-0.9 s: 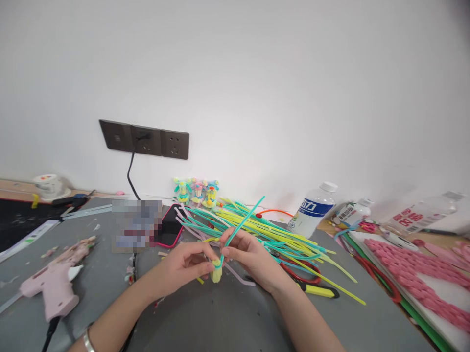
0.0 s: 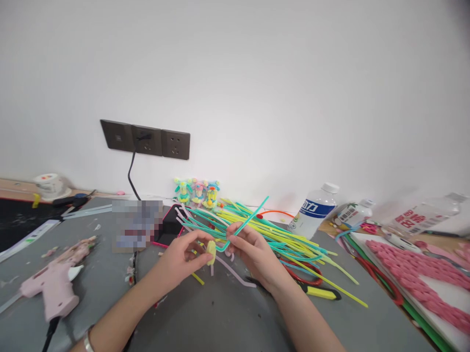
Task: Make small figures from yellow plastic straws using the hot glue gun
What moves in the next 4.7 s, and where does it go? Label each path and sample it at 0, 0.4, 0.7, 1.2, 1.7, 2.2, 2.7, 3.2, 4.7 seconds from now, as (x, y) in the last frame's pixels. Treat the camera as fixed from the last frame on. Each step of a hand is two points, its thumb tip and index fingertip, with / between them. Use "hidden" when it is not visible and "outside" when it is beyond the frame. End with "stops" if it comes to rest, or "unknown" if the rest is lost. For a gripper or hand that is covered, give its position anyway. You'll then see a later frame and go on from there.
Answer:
folded yellow pipe cleaner bundle: (211, 253) (208, 245) (206, 246) (182, 229) (195, 226) (199, 232) (197, 232) (199, 233) (201, 236)
teal pipe cleaner: (242, 226) (245, 224) (245, 224) (250, 211) (246, 215) (222, 272) (208, 270) stops
left hand: (215, 253)/(214, 245) (210, 244)/(210, 242) (212, 248)/(210, 239) (182, 213)/(185, 228) (200, 225)/(197, 224) (196, 222)/(196, 234) (201, 229)/(198, 228) (203, 231)/(201, 229) (204, 232)/(202, 232)
right hand: (229, 235)/(229, 233) (233, 231)/(232, 229) (234, 230)/(231, 229) (255, 214)/(242, 226) (242, 226)/(238, 225) (210, 257)/(210, 269) (261, 221)/(259, 228) (259, 233)/(256, 231) (260, 228)/(260, 236)

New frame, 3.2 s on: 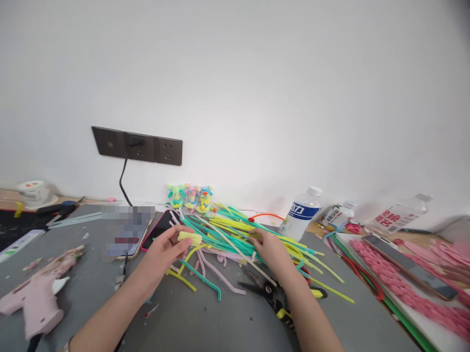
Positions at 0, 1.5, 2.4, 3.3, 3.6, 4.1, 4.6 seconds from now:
folded yellow pipe cleaner bundle: (190, 239) (192, 241) (200, 259) (199, 300) (204, 293) stops
yellow pipe cleaner: (246, 228) (249, 230) (256, 229) (297, 198) (228, 248) (226, 234) (221, 233)
left hand: (195, 236)/(194, 234) (196, 237)/(195, 237) (205, 257)/(204, 258) (211, 302)/(203, 302) (195, 245)/(197, 241) (208, 263)/(209, 271) (201, 242)/(202, 260)
right hand: (251, 237)/(248, 234) (252, 232)/(252, 239) (254, 231)/(251, 230) (279, 210)/(270, 210) (229, 245)/(222, 258) (228, 231)/(223, 242) (231, 234)/(226, 249)

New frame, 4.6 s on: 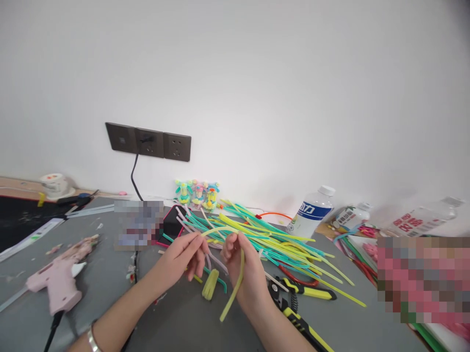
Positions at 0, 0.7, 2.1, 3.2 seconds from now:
yellow pipe cleaner: (228, 229) (236, 243) (241, 268) (235, 246)
left hand: (208, 236)/(208, 254) (234, 302)/outside (229, 289)/(214, 308) (220, 265)/(219, 284)
right hand: (238, 230)/(232, 244) (240, 239)/(227, 251) (248, 226)/(245, 247) (235, 237)/(239, 246)

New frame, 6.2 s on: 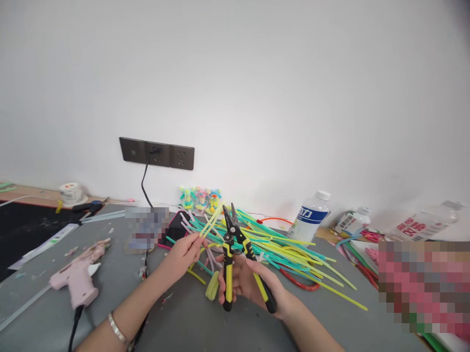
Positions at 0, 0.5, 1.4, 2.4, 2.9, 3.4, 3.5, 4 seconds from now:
folded yellow pipe cleaner bundle: (213, 286) (213, 286) (213, 286) (213, 286) (213, 286) (216, 275) (218, 268) (212, 244)
yellow pipe cleaner: (209, 226) (218, 228) (206, 220) (228, 237) (238, 241) (237, 239) (250, 236) (241, 240)
short cut yellow pipe cleaner piece: hidden hidden (203, 218) (217, 228) (213, 243) (214, 234) stops
black and yellow wire cutters: (239, 253) (241, 248) (271, 229) (261, 250) stops
left hand: (205, 236)/(205, 249) (206, 241)/(206, 255) (204, 233)/(206, 240) (207, 239)/(207, 255) (212, 249)/(212, 258) (208, 281)/(219, 273) (209, 271)/(220, 259) (209, 248)/(209, 242)
right hand: (244, 256)/(219, 262) (246, 253)/(229, 260) (264, 242)/(271, 224) (221, 228)/(214, 241) (231, 227)/(232, 251) (233, 225)/(234, 241) (234, 225)/(235, 236) (223, 235)/(225, 242)

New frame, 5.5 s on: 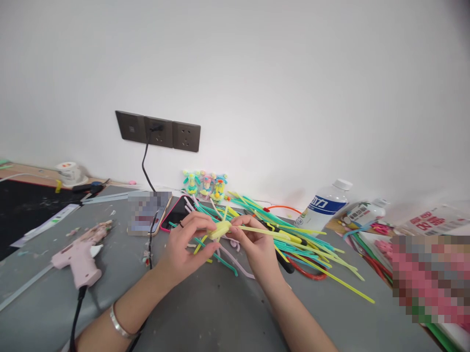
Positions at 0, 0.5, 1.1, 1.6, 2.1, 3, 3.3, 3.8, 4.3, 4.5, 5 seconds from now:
folded yellow pipe cleaner bundle: (220, 231) (218, 228) (219, 230) (220, 230) (221, 259) (219, 266) stops
yellow pipe cleaner: (248, 229) (248, 233) (252, 243) (251, 245) (252, 228) (236, 248) (226, 248) (239, 236) (240, 234) (241, 232) (231, 245)
left hand: (216, 238)/(217, 232) (210, 232)/(209, 224) (210, 236)/(217, 233) (212, 235)/(218, 235) (223, 255)/(221, 258) (220, 228)/(216, 238) (215, 223)/(210, 235) (219, 226)/(214, 233) (219, 236)/(219, 237) (222, 238)/(221, 239) (236, 257)/(231, 265)
right hand: (230, 225)/(233, 228) (231, 228)/(230, 231) (232, 232)/(234, 236) (236, 230)/(235, 235) (238, 224)/(236, 228) (224, 238)/(223, 246) (214, 250)/(214, 237) (229, 233)/(225, 232) (230, 231)/(227, 234) (233, 230)/(230, 235) (226, 249)/(224, 252)

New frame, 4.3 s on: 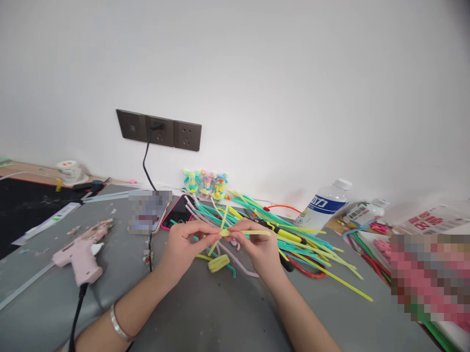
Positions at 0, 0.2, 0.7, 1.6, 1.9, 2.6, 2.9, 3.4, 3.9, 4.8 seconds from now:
yellow pipe cleaner: (241, 233) (241, 230) (232, 243) (229, 242) (229, 237) (227, 244) (226, 247) (229, 244) (223, 241) (218, 237)
left hand: (220, 235)/(220, 236) (223, 236)/(221, 238) (236, 255)/(231, 263) (231, 250)/(222, 259) (232, 246)/(217, 257) (231, 251)/(221, 259) (230, 256)/(215, 260) (229, 243)/(215, 252) (227, 236)/(217, 250) (218, 226)/(215, 235)
right hand: (231, 230)/(228, 232) (233, 229)/(231, 234) (227, 247)/(225, 251) (226, 236)/(227, 244) (223, 239)/(224, 244) (225, 244)/(226, 245) (225, 247)/(224, 250) (225, 239)/(232, 248) (227, 238)/(227, 247) (221, 240)/(217, 243)

